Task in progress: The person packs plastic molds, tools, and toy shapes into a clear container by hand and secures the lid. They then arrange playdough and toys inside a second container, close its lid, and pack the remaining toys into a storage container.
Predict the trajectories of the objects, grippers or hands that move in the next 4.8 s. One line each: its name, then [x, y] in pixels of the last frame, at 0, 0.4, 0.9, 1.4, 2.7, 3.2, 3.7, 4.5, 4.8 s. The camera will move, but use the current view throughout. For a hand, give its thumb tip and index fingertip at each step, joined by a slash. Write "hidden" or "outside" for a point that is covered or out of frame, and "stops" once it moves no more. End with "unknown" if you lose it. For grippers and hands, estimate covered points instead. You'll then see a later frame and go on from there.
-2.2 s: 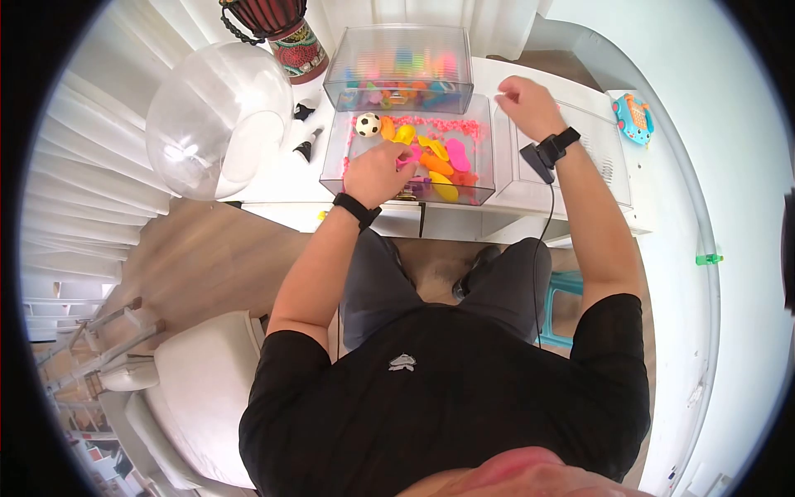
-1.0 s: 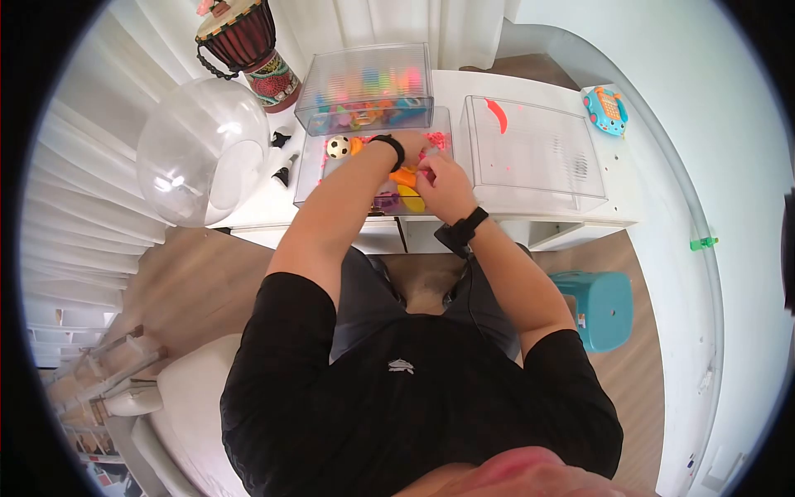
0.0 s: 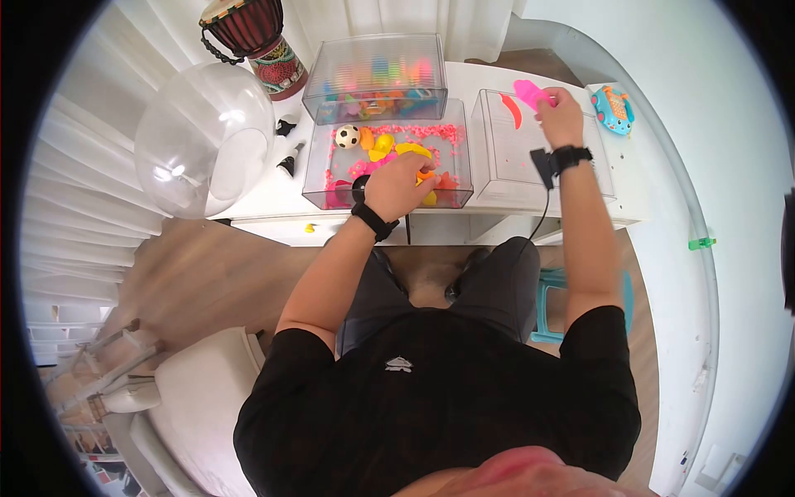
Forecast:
orange carrot-shaped mold: [425, 178] [425, 178] [425, 178] [425, 178] [443, 143] [573, 102] [557, 105] [565, 111] [565, 111]
left hand: [436, 181]/[428, 168] [434, 179]/[425, 170] [430, 175]/[422, 165] [405, 148]/[408, 131] [428, 159]/[423, 135] [431, 173]/[426, 159] [431, 171]/[424, 162] [402, 134]/[398, 121] [410, 153]/[417, 140]
right hand: [538, 100]/[540, 96] [539, 105]/[544, 106] [491, 112]/[498, 107] [418, 164]/[420, 160] [442, 155]/[444, 138] [569, 103]/[579, 104] [559, 102]/[573, 98] [429, 149]/[430, 145] [430, 151]/[431, 146]

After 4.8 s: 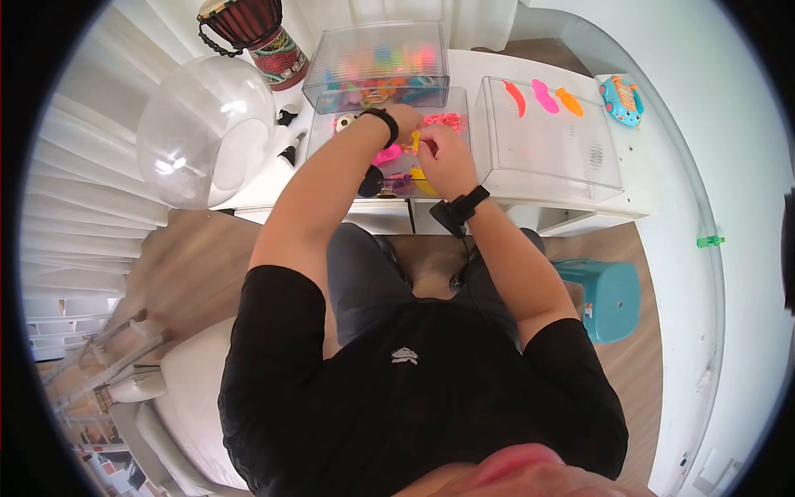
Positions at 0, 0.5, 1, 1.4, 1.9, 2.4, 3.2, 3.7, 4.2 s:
yellow corn-shaped mold: [415, 139] [421, 129] [414, 133] [462, 119] [600, 104] [591, 110] stops
left hand: [407, 144]/[415, 131] [408, 134]/[416, 125] [409, 146]/[407, 118] [422, 159]/[415, 141] [422, 162]/[416, 149] [421, 161]/[415, 151] [401, 140]/[397, 130] [352, 128]/[347, 113] [360, 123]/[350, 107]
right hand: [423, 144]/[424, 138] [427, 141]/[431, 132] [421, 141]/[424, 132] [469, 125]/[468, 119] [605, 105]/[610, 102] [597, 118]/[601, 116] [411, 146]/[412, 139] [416, 147]/[418, 144] [418, 147]/[422, 146]

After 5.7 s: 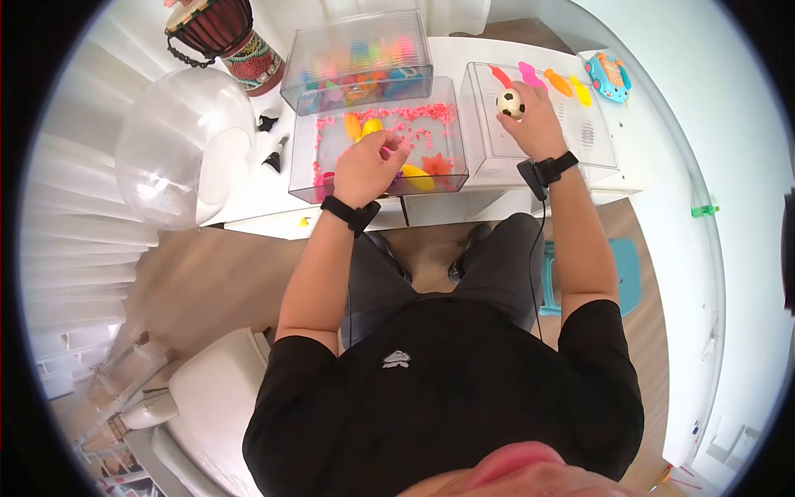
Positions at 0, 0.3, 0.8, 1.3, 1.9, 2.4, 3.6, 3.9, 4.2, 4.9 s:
light orange oval mold: [353, 127] [353, 127] [353, 127] [353, 127] [353, 127] hidden [423, 129] [546, 94] [543, 106] [542, 110]
left hand: [406, 150]/[398, 146] [405, 151]/[397, 145] [405, 151]/[397, 145] [383, 132]/[383, 128] [355, 112]/[342, 101] [352, 122]/[351, 121] [398, 141]/[397, 133] [409, 150]/[404, 143] stops
right hand: [501, 115]/[512, 84] [497, 118]/[508, 84] [499, 117]/[520, 79] [411, 147]/[410, 130] [403, 148]/[401, 140] [401, 148]/[400, 143] [420, 136]/[423, 111] [535, 96]/[546, 79] [542, 111]/[543, 94] [506, 120]/[504, 105]

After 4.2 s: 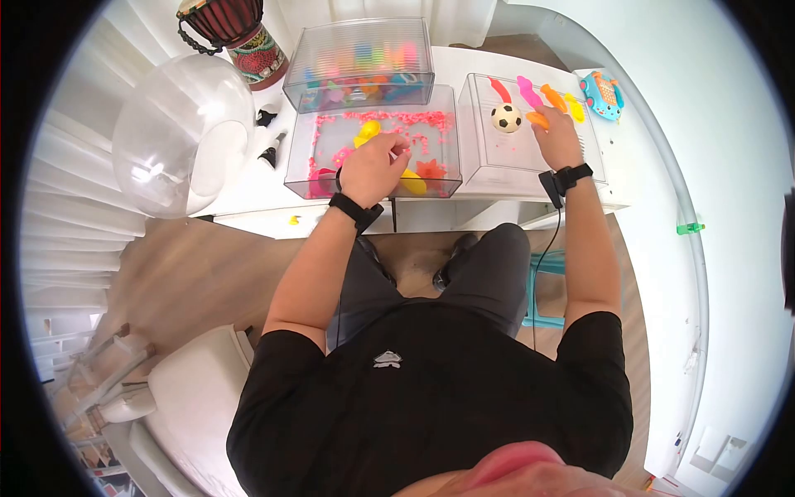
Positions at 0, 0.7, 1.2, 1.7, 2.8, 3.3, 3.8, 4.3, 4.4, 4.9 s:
yellow duck-like mold: [368, 133] [368, 133] [368, 133] [368, 133] [399, 145] [416, 142] [510, 139] [563, 124] [557, 127] [558, 130]
left hand: [407, 155]/[403, 146] [407, 153]/[402, 147] [379, 128]/[382, 124] [371, 126]/[359, 113] [397, 163]/[389, 149] [400, 150]/[397, 140] [391, 142]/[386, 142] stops
right hand: [536, 124]/[539, 108] [503, 129]/[501, 115] [403, 143]/[401, 136] [405, 146]/[403, 137] [403, 141]/[407, 145] [413, 140]/[416, 135] [509, 136]/[513, 122] [562, 120]/[565, 108] [557, 124]/[558, 112] [560, 117]/[568, 108]

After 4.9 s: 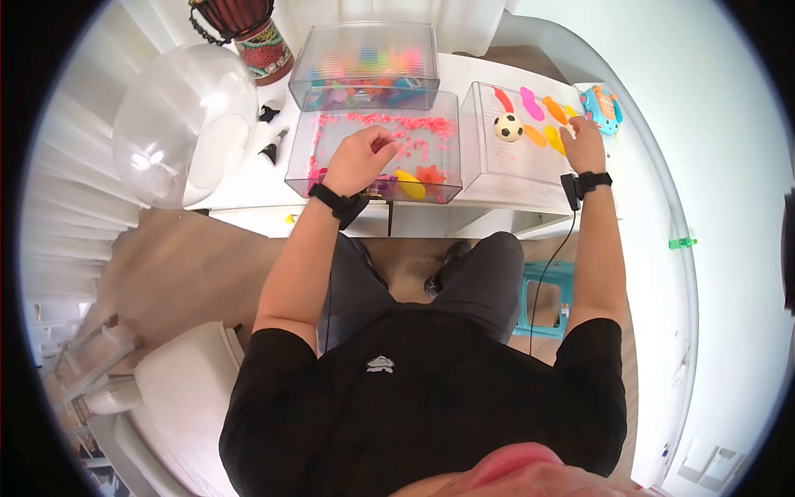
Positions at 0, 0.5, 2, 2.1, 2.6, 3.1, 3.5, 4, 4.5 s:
pink rounded animal mold: [376, 155] [376, 155] [383, 127] [391, 119] [413, 140] [418, 139] [503, 148] [587, 143] [577, 153]
left hand: [396, 146]/[390, 143] [380, 133]/[380, 132] [371, 143]/[369, 128] [380, 135]/[376, 124] [395, 150]/[397, 143] [392, 141]/[390, 139] stops
right hand: [561, 129]/[569, 121] [414, 150]/[413, 148] [405, 154]/[408, 146] [406, 149]/[412, 139] [407, 149]/[406, 142] [415, 148]/[416, 142] [498, 153]/[494, 147] [591, 140]/[591, 146] [590, 143]/[594, 147]

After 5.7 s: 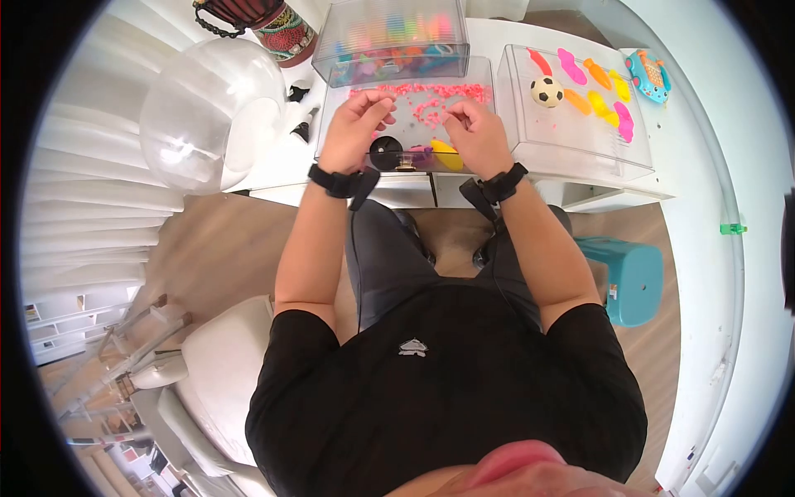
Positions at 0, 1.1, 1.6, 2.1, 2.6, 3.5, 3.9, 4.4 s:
small pink toy shape: hidden [370, 130] [396, 97] [444, 119] [455, 114] [651, 121] [638, 119] [638, 120]
left hand: [386, 102]/[392, 100] [363, 135]/[365, 121] [390, 113]/[386, 98] [441, 132]/[437, 111] [417, 107]/[414, 102] [421, 112]/[418, 108] stops
right hand: [445, 118]/[447, 117] [446, 121]/[448, 119] [443, 119]/[447, 118] [442, 115]/[441, 114] [442, 117]/[445, 112] [651, 119]/[657, 122] [637, 116]/[646, 119] [632, 116]/[628, 114]

